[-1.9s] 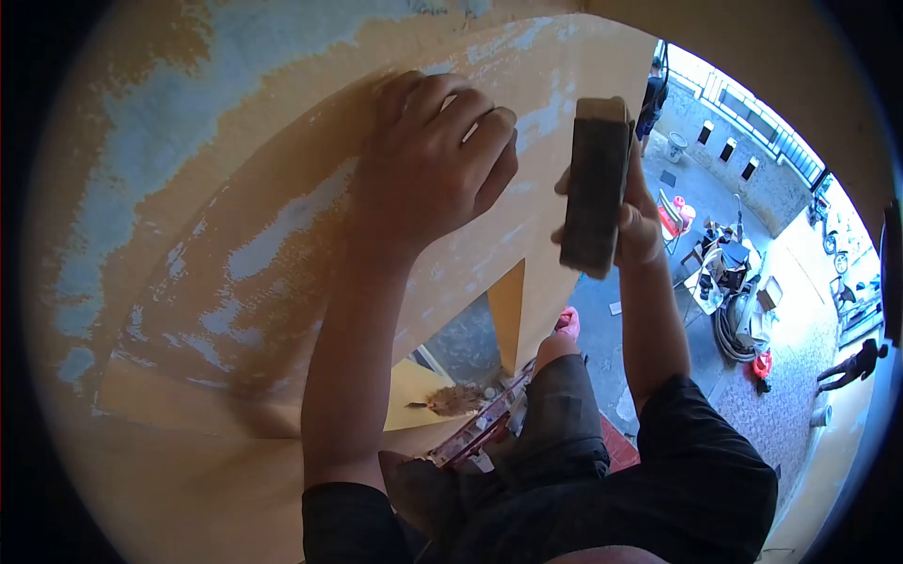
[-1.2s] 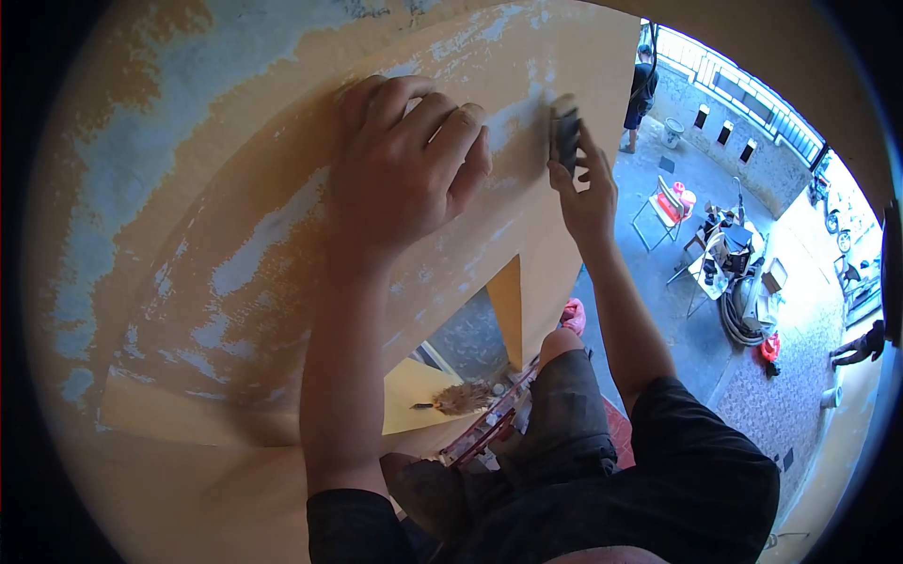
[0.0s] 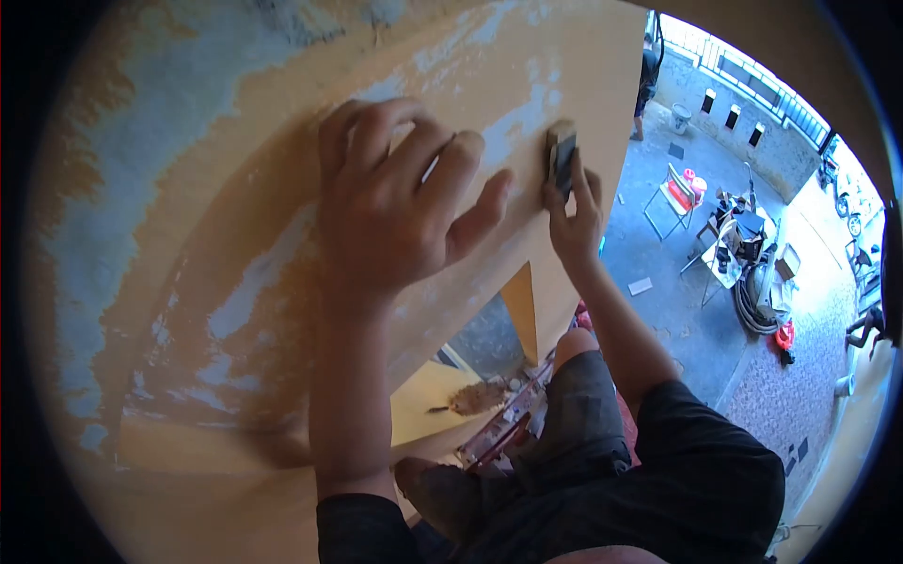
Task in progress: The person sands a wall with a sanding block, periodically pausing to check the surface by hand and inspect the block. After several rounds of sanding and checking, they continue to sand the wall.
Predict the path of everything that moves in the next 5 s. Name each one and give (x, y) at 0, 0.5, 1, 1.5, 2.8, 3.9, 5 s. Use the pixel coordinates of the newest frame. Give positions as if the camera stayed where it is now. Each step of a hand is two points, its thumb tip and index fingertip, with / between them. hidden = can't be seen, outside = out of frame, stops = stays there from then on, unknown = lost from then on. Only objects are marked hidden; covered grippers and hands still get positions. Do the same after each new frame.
wooden sanding block wrapped in dark sandpaper: (562, 159) (564, 143) (566, 123) (566, 120) (560, 157) (516, 364) (464, 457)
left hand: (492, 164)/(466, 144) (489, 165)/(463, 149) (492, 169)/(470, 149) (479, 152)/(467, 137) (470, 140)/(462, 134) (467, 378)/(462, 365) (443, 458)/(448, 446)
right hand: (550, 184)/(576, 149) (547, 179)/(588, 143) (549, 159)/(597, 124) (551, 146)/(599, 109) (542, 180)/(578, 144) (519, 389)/(537, 349) (479, 459)/(453, 435)

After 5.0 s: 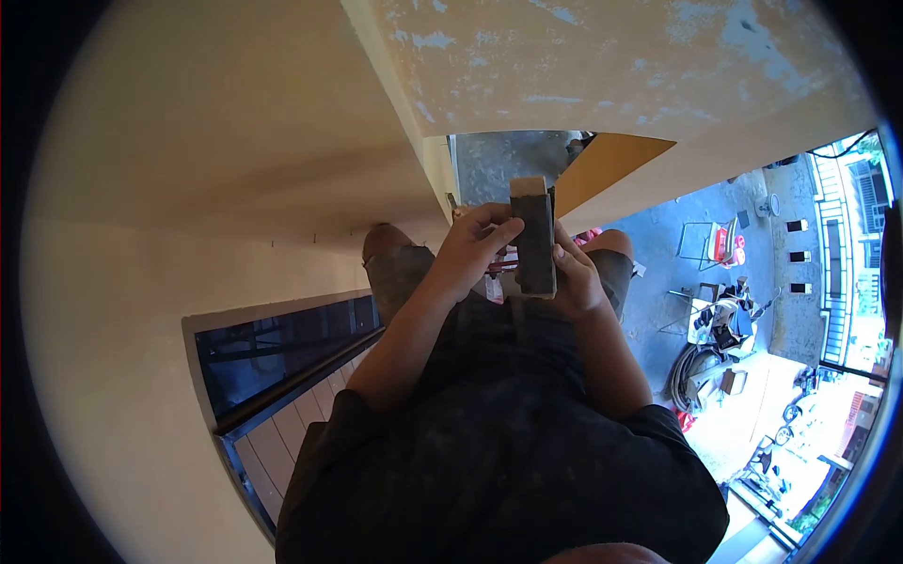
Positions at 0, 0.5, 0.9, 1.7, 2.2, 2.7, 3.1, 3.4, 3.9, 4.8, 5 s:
wooden sanding block wrapped in dark sandpaper: (533, 237) (501, 235) (490, 231) (494, 235) (500, 236) (500, 236) (507, 241) (516, 248) (529, 254) (512, 250) (512, 250)
left hand: (516, 222)/(519, 216) (481, 222)/(491, 213) (468, 217)/(480, 209) (475, 223)/(484, 214) (484, 223)/(492, 215) (482, 225)/(491, 217) (487, 228)/(497, 221) (498, 233)/(508, 225) (512, 239)/(519, 230) (495, 237)/(503, 230) (495, 237)/(503, 230)
right hand: (560, 246)/(532, 210) (526, 248)/(504, 210) (514, 245)/(488, 208) (516, 251)/(490, 213) (523, 255)/(495, 216) (522, 254)/(497, 215) (528, 260)/(501, 220) (537, 267)/(512, 228) (547, 275)/(522, 234) (533, 269)/(508, 234) (532, 269)/(507, 234)

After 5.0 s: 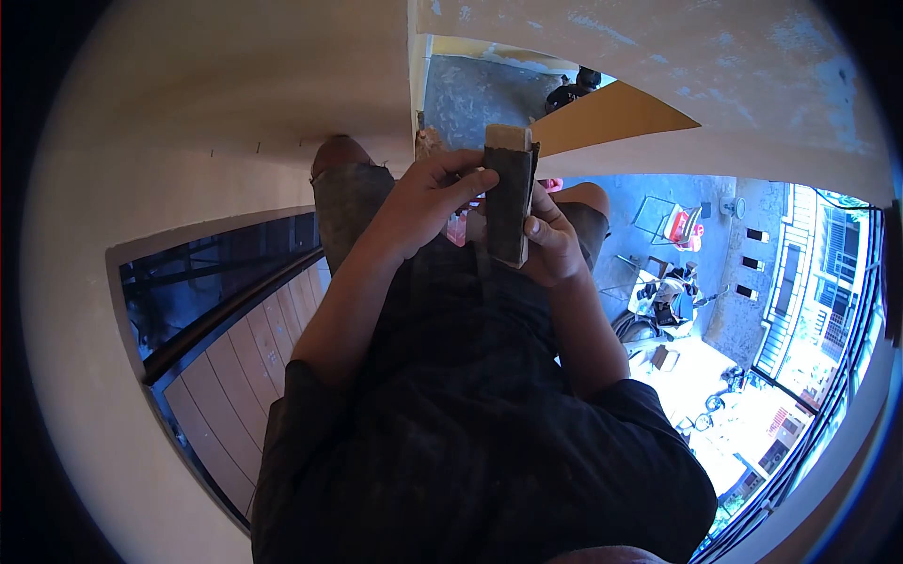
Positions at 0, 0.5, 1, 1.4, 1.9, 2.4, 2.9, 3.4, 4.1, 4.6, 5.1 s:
wooden sanding block wrapped in dark sandpaper: (509, 195) (509, 195) (509, 184) (503, 179) (483, 171) (471, 161) (471, 168) (484, 176) stops
left hand: (494, 175)/(501, 167) (493, 178)/(500, 169) (490, 164)/(498, 157) (485, 157)/(493, 152) (462, 150)/(472, 145) (452, 143)/(462, 139) (453, 150)/(461, 145) (466, 157)/(476, 151) stops
right hand: (532, 224)/(504, 173) (533, 225)/(502, 174) (541, 200)/(505, 154) (532, 196)/(505, 154) (507, 189)/(485, 146) (496, 176)/(475, 139) (497, 181)/(474, 145) (509, 194)/(489, 152) stops

